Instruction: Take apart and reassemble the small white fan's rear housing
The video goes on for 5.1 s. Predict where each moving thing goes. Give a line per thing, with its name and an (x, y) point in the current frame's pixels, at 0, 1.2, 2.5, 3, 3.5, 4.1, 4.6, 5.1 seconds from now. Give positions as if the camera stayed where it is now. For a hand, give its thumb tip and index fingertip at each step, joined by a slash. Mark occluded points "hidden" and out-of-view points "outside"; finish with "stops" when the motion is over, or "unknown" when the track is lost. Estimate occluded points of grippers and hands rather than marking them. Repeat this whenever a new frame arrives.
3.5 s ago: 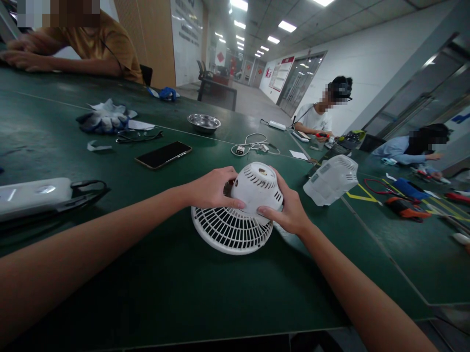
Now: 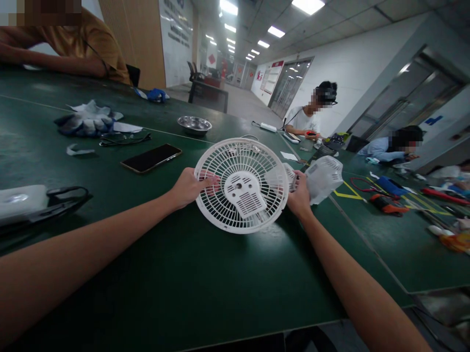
round white fan grille with motor: (242, 186) (236, 182) (236, 182) (237, 182) (239, 182) (251, 182) (236, 200) (227, 206)
small white vented dome motor cover: (282, 180) (288, 184) hidden (277, 177) hidden hidden hidden (269, 176)
large white plastic fan body housing: (323, 179) (330, 159) (332, 171) (320, 179) stops
left hand: (220, 179)/(218, 181) (215, 178)/(215, 177) (215, 178)/(216, 177) (216, 178)/(216, 178) (215, 176)/(216, 176) (216, 171)/(218, 173) (202, 158)/(219, 172) (216, 180)/(221, 180)
right hand: (280, 186)/(292, 172) (308, 172)/(331, 170) (330, 174)/(361, 167) (268, 187)/(281, 178) (269, 185)/(257, 186) (275, 188)/(274, 171) (262, 198)/(281, 170) (271, 186)/(282, 166)

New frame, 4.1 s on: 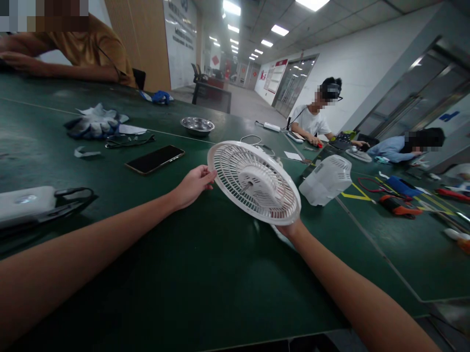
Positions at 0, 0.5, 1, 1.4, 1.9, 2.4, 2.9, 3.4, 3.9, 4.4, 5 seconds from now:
round white fan grille with motor: (253, 183) (239, 202) (229, 207) (230, 207) (229, 211) (226, 223) (226, 220) (235, 209) (235, 211) (234, 210) (237, 202)
small white vented dome motor cover: hidden hidden (272, 177) (275, 175) (249, 186) (251, 194) (251, 193) (246, 188) (244, 193) (249, 192) (256, 182)
left hand: (218, 172)/(220, 174) (204, 159)/(222, 173) (218, 181)/(223, 181) (219, 179)/(221, 174) (228, 182)/(236, 171) (239, 209)/(237, 190) (237, 208)/(236, 191) (232, 212)/(241, 161) (234, 217)/(244, 169) (239, 215)/(243, 171) (217, 173)/(217, 168)
right hand: (278, 189)/(278, 172) (264, 200)/(285, 171) (274, 187)/(285, 167) (282, 177)/(284, 175) (254, 207)/(265, 172) (255, 213)/(263, 170) (250, 213)/(263, 167) (248, 217)/(261, 171) (250, 220)/(256, 179) (246, 218)/(261, 174) (254, 204)/(273, 165)

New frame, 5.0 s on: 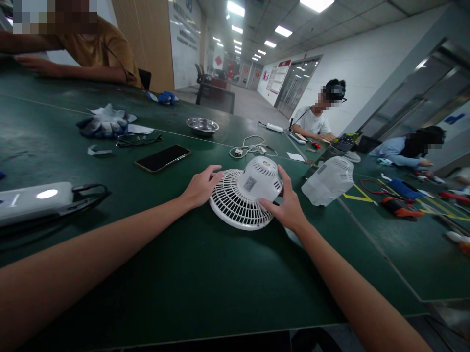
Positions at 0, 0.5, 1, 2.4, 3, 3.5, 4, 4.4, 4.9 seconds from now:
round white fan grille with motor: (242, 200) (255, 178) (251, 188) (242, 184) stops
large white plastic fan body housing: (328, 181) (328, 181) (328, 181) (312, 169) (333, 174) (334, 175) (334, 175) (332, 174) (330, 173)
left hand: (223, 172)/(222, 167) (226, 172)/(228, 168) (229, 179)/(226, 179) (224, 177)/(222, 177) stops
right hand: (258, 202)/(277, 165) (277, 188)/(267, 179) unknown

